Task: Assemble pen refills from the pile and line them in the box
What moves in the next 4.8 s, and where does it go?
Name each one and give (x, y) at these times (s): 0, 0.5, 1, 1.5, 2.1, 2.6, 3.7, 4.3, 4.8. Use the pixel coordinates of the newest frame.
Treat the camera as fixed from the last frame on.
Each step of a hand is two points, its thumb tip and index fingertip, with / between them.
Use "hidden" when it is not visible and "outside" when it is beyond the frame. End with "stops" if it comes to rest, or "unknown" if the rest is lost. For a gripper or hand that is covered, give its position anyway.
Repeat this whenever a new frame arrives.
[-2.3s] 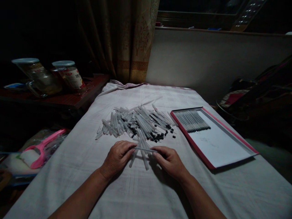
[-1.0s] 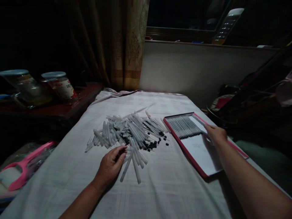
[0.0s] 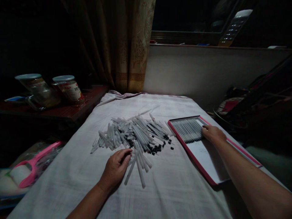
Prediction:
translucent pen barrel: (130, 171) (130, 171) (130, 171) (130, 170) (123, 162) (120, 164) (119, 152) (124, 152) (122, 151)
thin black ink refill: hidden hidden hidden (157, 144) (160, 135) (149, 135) (146, 144) (134, 149) hidden
small black end cap: hidden hidden hidden hidden (132, 164) (132, 164) (132, 164) (132, 164) (141, 165)
left hand: (129, 155)/(132, 151) (127, 154)/(128, 161) (128, 154)/(129, 162) (133, 161)/(132, 163) (128, 159)/(130, 154) (121, 154)/(124, 148) (120, 155)/(121, 150) (121, 155)/(123, 151) (120, 155)/(124, 148)
right hand: (203, 128)/(202, 126) (160, 132)/(159, 133) (161, 146)/(160, 145) (160, 145)/(160, 145) (167, 130)/(166, 131) (162, 131)/(162, 133) (159, 138)/(157, 139) (139, 152)/(135, 144) (133, 162)/(131, 163)

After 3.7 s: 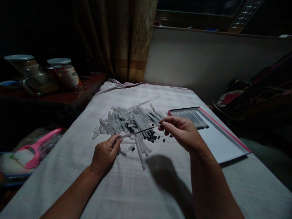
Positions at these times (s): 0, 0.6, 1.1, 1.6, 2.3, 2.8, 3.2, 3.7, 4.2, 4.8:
translucent pen barrel: (120, 138) (125, 138) (123, 137) (136, 146) (139, 147) (140, 148) stops
thin black ink refill: (147, 129) (135, 134) hidden hidden hidden hidden hidden hidden hidden hidden
small black end cap: (133, 149) (133, 149) (141, 149) (151, 149) stops
left hand: (121, 140)/(121, 136) (122, 140)/(124, 137) (121, 140)/(125, 135) (130, 149)/(135, 144) (134, 151)/(137, 146) (135, 152)/(137, 147) (135, 153)/(138, 148) stops
right hand: (160, 123)/(159, 125) (140, 137)/(136, 130) (134, 148)/(131, 148) (150, 148)/(149, 147) (152, 150)/(149, 146) (151, 151)/(149, 148) (152, 151)/(149, 153) (152, 153)/(150, 154) stops

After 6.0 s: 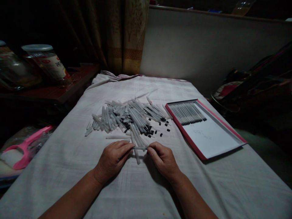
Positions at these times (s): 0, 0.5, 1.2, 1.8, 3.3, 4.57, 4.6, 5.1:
translucent pen barrel: (138, 148) (137, 145) (140, 140) (137, 144) (135, 146) (200, 110) (200, 110) (198, 108)
left hand: (132, 151)/(135, 146) (128, 146)/(129, 141) (121, 139)/(123, 135) (121, 136)/(122, 137) (129, 141)/(127, 142) (127, 137)/(127, 136) stops
right hand: (149, 148)/(148, 154) (149, 149)/(145, 147) (156, 145)/(151, 143) (153, 148)/(148, 146) (145, 150)/(139, 150) (201, 115)/(199, 110) (201, 115)/(199, 110) (199, 113)/(197, 109)

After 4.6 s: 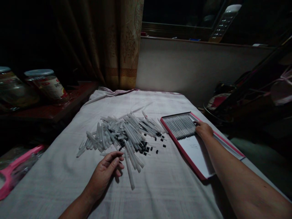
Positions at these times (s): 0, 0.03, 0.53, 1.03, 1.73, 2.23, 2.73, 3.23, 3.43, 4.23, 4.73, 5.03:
translucent pen barrel: hidden hidden hidden hidden hidden (125, 166) (122, 160) (122, 158) (121, 159) (122, 160) (126, 161) (129, 163)
thin black ink refill: hidden hidden hidden hidden hidden hidden hidden hidden (160, 136) (161, 152) (154, 160) (142, 162)
left hand: (121, 158)/(122, 155) (121, 158)/(122, 155) (121, 158)/(123, 155) (120, 158)/(123, 157) (116, 158)/(120, 166) (126, 176)/(131, 164) (121, 167)/(125, 160) (122, 166)/(125, 159) (123, 166)/(126, 160) (120, 166)/(124, 160) (121, 166)/(125, 160) (123, 169)/(127, 162)

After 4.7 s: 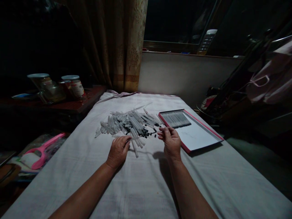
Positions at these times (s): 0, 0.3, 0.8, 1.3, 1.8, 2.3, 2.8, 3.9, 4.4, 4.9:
thin black ink refill: (152, 133) (143, 137) hidden hidden hidden hidden hidden hidden hidden hidden
small black end cap: hidden hidden (156, 135) (149, 135) (142, 140) stops
left hand: (128, 142)/(131, 138) (130, 143)/(132, 140) (129, 142)/(132, 139) (130, 143)/(133, 140) stops
right hand: (164, 126)/(164, 129) (152, 132)/(151, 134) (158, 136)/(155, 132) (150, 136)/(148, 136) (143, 139)/(143, 137) (143, 141)/(142, 139) (144, 142)/(142, 141) (142, 144)/(140, 142) (143, 139)/(144, 140) (143, 141)/(143, 140)

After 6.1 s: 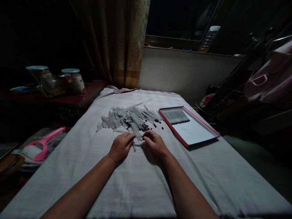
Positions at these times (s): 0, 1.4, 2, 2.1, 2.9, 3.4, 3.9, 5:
translucent pen barrel: (137, 137) (138, 138) (138, 136) (138, 136) (153, 124) (151, 123) (141, 132) (140, 138)
left hand: (132, 140)/(136, 137) (134, 141)/(138, 138) (134, 140)/(137, 137) (135, 140)/(138, 138) (130, 129)/(131, 129) (130, 127)/(130, 126) (130, 137)/(130, 135) (133, 142)/(133, 140)
right hand: (144, 137)/(143, 137) (141, 138)/(139, 140) (141, 134)/(140, 134) (141, 134)/(139, 135) (159, 124)/(158, 126) (158, 125)/(157, 125) (153, 126)/(151, 129) (147, 136)/(147, 138)

